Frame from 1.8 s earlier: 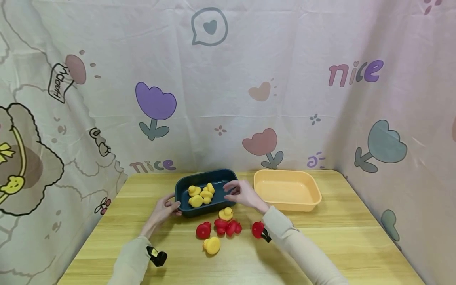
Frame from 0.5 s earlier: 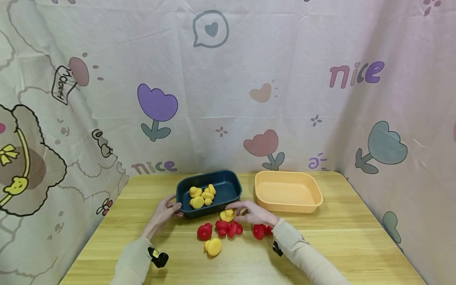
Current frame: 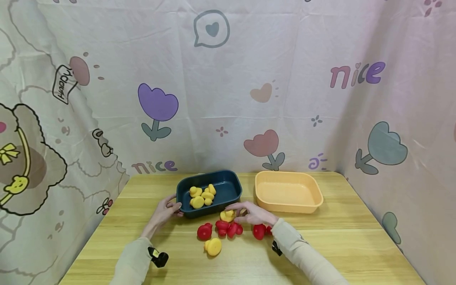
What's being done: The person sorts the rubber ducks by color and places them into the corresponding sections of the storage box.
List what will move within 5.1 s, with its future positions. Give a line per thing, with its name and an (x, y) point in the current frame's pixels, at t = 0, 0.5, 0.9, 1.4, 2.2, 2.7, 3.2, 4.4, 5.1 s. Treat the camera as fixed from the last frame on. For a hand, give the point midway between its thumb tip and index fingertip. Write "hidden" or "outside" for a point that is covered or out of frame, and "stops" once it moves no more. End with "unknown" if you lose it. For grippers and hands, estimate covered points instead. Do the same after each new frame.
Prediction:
yellow rubber duck: (227, 215) (232, 217) (232, 217) (234, 218) (235, 217) (235, 213) (234, 208) (233, 187) (228, 181)
right hand: (225, 218) (227, 221) (228, 222) (229, 224) (229, 221) (229, 216) (228, 209) (227, 185) (222, 180)

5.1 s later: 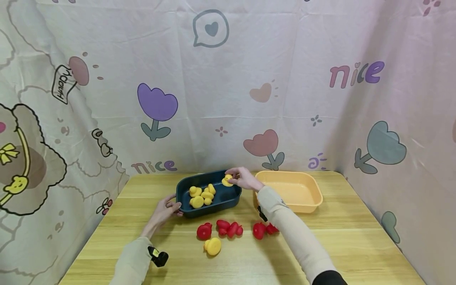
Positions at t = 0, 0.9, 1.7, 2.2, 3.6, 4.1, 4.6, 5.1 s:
yellow rubber duck: (227, 180) (231, 196) stops
yellow rubber duck: (213, 246) (213, 246) (213, 246) (213, 246) (212, 246) (212, 246) (212, 244) (213, 236)
right hand: (222, 179) (221, 176) (221, 216) (212, 235) (207, 246) (208, 247) (209, 246) (209, 238)

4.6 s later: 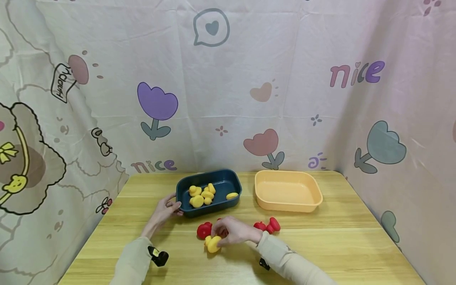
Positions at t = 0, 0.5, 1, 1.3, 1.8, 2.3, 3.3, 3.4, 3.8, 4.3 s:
yellow rubber duck: (212, 244) (213, 236) (216, 224) (219, 211) (223, 192) (225, 175) (225, 173) (224, 173) (214, 194) (214, 194)
right hand: (210, 245) (209, 238) (211, 226) (212, 212) (216, 192) (217, 175) (219, 173) (219, 172) (223, 175) (246, 197)

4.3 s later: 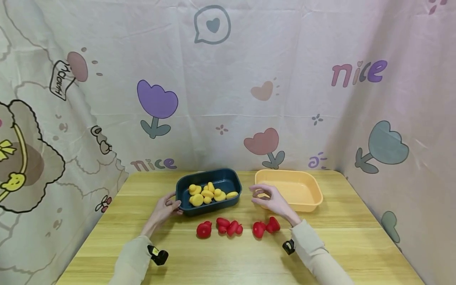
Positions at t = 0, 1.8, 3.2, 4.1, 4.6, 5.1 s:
dark teal plastic tray: (209, 191) (191, 191) stops
pale orange plastic tray: (289, 190) (289, 190) (265, 189) stops
left hand: (173, 198) (211, 179) (232, 189) (219, 189) (205, 188) (199, 187)
right hand: (246, 196) (283, 201) (280, 204) (271, 211) (250, 217) (214, 224)

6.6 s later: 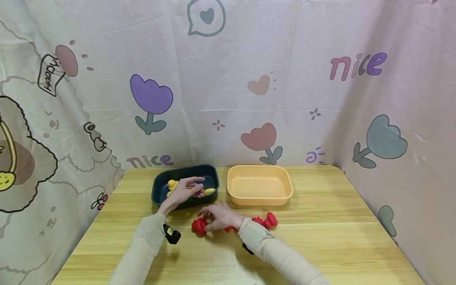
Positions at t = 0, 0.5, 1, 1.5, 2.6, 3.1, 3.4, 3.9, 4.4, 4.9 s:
red rubber duck: (199, 226) (200, 225) (206, 220) (239, 206) (254, 189) (255, 179) (248, 174) (243, 172) (242, 172) (240, 185)
left hand: (198, 184) (198, 184) (200, 185) (207, 186) (224, 187) stops
right hand: (195, 225) (193, 230) (201, 225) (235, 210) (252, 192) (252, 181) (246, 178) (240, 175) (239, 175) (242, 175)

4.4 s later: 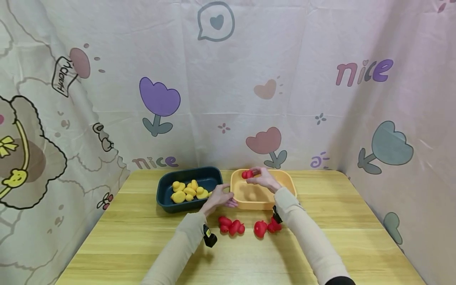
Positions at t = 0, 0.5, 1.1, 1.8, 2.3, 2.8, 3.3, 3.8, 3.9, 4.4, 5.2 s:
red rubber duck: (247, 174) (246, 188) stops
right hand: (243, 177) (247, 177) (255, 192) (250, 209) (242, 216) (227, 223) (219, 226) (217, 229) (217, 230) (217, 231) (223, 226)

